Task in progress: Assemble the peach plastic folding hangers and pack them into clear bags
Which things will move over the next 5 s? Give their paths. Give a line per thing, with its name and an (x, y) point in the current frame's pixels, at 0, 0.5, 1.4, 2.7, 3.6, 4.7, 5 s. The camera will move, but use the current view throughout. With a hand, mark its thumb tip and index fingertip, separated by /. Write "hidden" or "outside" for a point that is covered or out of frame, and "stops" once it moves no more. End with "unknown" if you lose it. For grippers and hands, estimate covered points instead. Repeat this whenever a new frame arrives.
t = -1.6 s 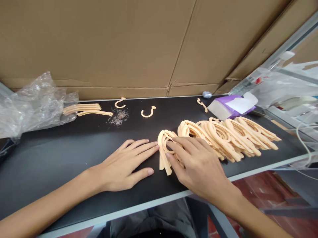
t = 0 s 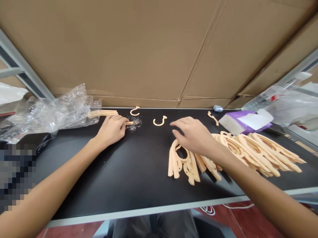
peach hanger hook: (160, 123) (160, 125) (155, 127) (162, 121) (158, 128) (155, 130) (154, 130)
peach hanger arm: (125, 123) (136, 132) (133, 147) (139, 139) (141, 147) stops
left hand: (125, 124)/(129, 123) (137, 131)/(141, 131) (134, 132)/(136, 127) (151, 145)/(148, 148) (153, 149)/(153, 154) stops
right hand: (175, 129)/(170, 125) (168, 123)/(163, 120) (163, 127)/(162, 129) (165, 132)/(161, 133) (160, 142)/(158, 145) stops

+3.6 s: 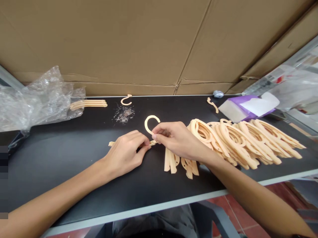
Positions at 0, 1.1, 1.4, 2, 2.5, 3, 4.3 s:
peach hanger hook: (151, 121) (148, 123) (146, 124) (145, 110) (136, 113) (140, 117) (140, 117)
peach hanger arm: (132, 143) (131, 142) (130, 143) (124, 134) (115, 132) (117, 135) (117, 135)
peach hanger arm: hidden hidden hidden hidden (88, 105) (93, 106) (155, 132)
left hand: (146, 144)/(147, 149) (148, 142)/(147, 148) (147, 143)/(147, 148) (141, 131)/(139, 132) (133, 127)/(134, 127) (105, 112)/(107, 103) (148, 134)/(151, 133)

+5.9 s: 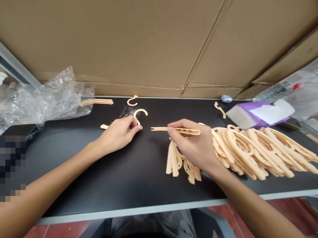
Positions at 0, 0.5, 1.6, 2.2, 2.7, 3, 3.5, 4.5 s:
peach hanger hook: (140, 113) (144, 120) (141, 149) (142, 149) (142, 153) (141, 155) (141, 147) (130, 98)
peach hanger arm: (121, 129) (127, 129) (123, 131) (122, 134) (119, 127) (124, 124) (122, 135) (117, 121)
peach hanger arm: (175, 130) (181, 127) (173, 133) (169, 136) (168, 137) (171, 137) (171, 137) (153, 127)
left hand: (142, 127)/(137, 130) (146, 129)/(146, 128) (144, 136)/(145, 139) (143, 135)/(144, 139) (144, 137)/(144, 141) (144, 139)/(145, 143) (143, 137)/(144, 140) (138, 118)/(125, 99)
right hand: (171, 129)/(168, 131) (171, 128)/(169, 127) (167, 133)/(161, 133) (165, 136)/(158, 137) (163, 138)/(156, 139) (163, 138)/(156, 140) (165, 137)/(160, 142) (169, 126)/(169, 126)

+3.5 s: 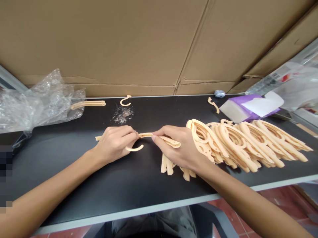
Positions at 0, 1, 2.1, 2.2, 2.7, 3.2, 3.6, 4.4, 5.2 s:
peach hanger hook: (134, 149) (120, 99) (120, 113) (121, 113) (116, 115) (116, 117) (106, 110) (98, 114) (101, 110)
peach hanger arm: (114, 137) (107, 124) (99, 136) (97, 139) (95, 141) (94, 139) (87, 135) (87, 132) (85, 137)
peach hanger arm: (160, 137) (149, 126) (138, 129) (139, 129) (140, 132) (137, 138) (132, 136) (130, 135) (129, 133)
small peach hanger end clip: (213, 104) (213, 104) (212, 102) (212, 102) (189, 106) (174, 95) (156, 129) (153, 135) (153, 134)
left hand: (136, 138)/(137, 141) (129, 119)/(115, 100) (120, 124)/(126, 124) (126, 126)/(133, 124) (141, 138)/(145, 132) (143, 140)/(141, 140) (138, 136)/(136, 139) (137, 136)/(135, 139) (137, 135)/(134, 137)
right hand: (157, 136)/(153, 142) (161, 126)/(161, 126) unknown

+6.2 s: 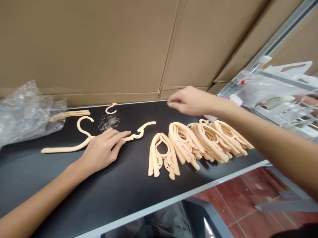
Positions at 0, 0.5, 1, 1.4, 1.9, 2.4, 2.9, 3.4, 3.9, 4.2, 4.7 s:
peach hanger hook: (83, 122) (86, 125) (87, 130) (85, 131) (85, 131) (84, 132) (85, 133) (73, 138) (76, 140) (99, 130) (100, 125)
peach hanger arm: (66, 149) (63, 158) (62, 160) (60, 162) (61, 162) (63, 162) (61, 163) (46, 169) (64, 164) (82, 156) (86, 154)
peach hanger arm: (114, 139) (115, 138) (115, 140) (113, 141) (113, 142) (114, 143) (113, 142) hidden hidden hidden (130, 135)
small peach hanger end clip: (142, 130) (141, 130) (140, 130) (137, 133) (136, 137) (136, 138) (137, 137) (137, 136) (136, 136) (150, 131) (151, 130)
small peach hanger end clip: (204, 122) (203, 120) (181, 105) (139, 127) (125, 129) (126, 123) (123, 124) (89, 142) (23, 176) (17, 182) (37, 173)
left hand: (123, 141)/(128, 134) (122, 141)/(131, 136) (123, 141)/(126, 140) (122, 141)/(126, 141) (122, 140)/(126, 141) (124, 142)/(125, 143) (123, 140)/(124, 142) (113, 140)/(116, 132) (36, 175)/(46, 160) (27, 178)/(33, 177) (50, 166)/(56, 166)
right hand: (170, 106)/(169, 110) (200, 111)/(203, 115) (186, 109)/(187, 110) (142, 132)/(133, 131) (124, 137)/(132, 130) (128, 127)/(134, 127) (126, 129)/(133, 129) (118, 139)/(115, 142) (87, 158)/(81, 156) (102, 147)/(106, 148) (85, 154)/(86, 156)

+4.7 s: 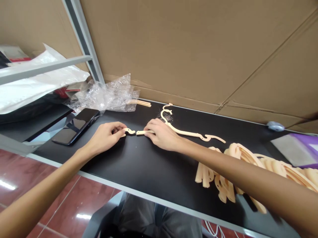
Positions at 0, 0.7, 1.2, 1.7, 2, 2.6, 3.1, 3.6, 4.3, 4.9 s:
peach hanger hook: (165, 114) hidden hidden hidden hidden hidden hidden hidden (172, 111) (168, 121)
peach hanger arm: (148, 132) (149, 132) (150, 134) (151, 134) (155, 133) (157, 133) (157, 135) (159, 134) (157, 131) (157, 133)
peach hanger arm: (185, 133) (182, 118) (181, 118) (181, 118) (183, 116) (181, 117) (179, 119) (183, 119) (193, 122) (184, 130)
small peach hanger end clip: (212, 138) (188, 121) (192, 115) (191, 112) (193, 111) (193, 110) (192, 112) (195, 112) (214, 116) (204, 115)
small peach hanger end clip: (126, 130) (133, 131) (135, 133) (138, 136) (141, 135) (142, 134) (143, 136) (145, 136) (139, 131) (140, 127)
left hand: (128, 130)/(127, 132) (136, 131)/(134, 134) (136, 131)/(136, 133) (138, 135)/(133, 138) (142, 135)/(140, 137) (144, 134)/(141, 139) (146, 135)/(142, 139) (145, 134)/(141, 140) (143, 130)/(141, 132) (144, 129)/(145, 129)
right hand: (146, 132)/(144, 134) (152, 131)/(149, 133) (151, 135)/(151, 138) (156, 135)/(154, 138) (157, 134)/(154, 137) (158, 134)/(155, 137) (158, 135)/(155, 139) (159, 136)/(156, 140) (166, 128)/(165, 130) (219, 128)/(213, 123)

